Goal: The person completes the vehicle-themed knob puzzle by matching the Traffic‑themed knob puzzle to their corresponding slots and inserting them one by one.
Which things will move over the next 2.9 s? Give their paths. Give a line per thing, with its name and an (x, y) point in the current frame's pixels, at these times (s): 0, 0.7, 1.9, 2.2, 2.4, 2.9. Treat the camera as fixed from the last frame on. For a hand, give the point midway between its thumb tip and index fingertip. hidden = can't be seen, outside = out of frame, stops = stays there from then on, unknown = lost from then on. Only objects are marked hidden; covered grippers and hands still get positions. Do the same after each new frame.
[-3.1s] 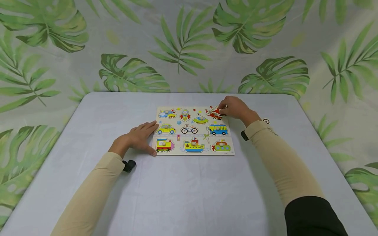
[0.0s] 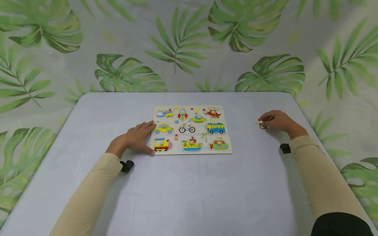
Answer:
bicycle puzzle piece: (262, 123) (260, 118) (186, 128) stops
right hand: (262, 122) (259, 118) (191, 126) (188, 128) stops

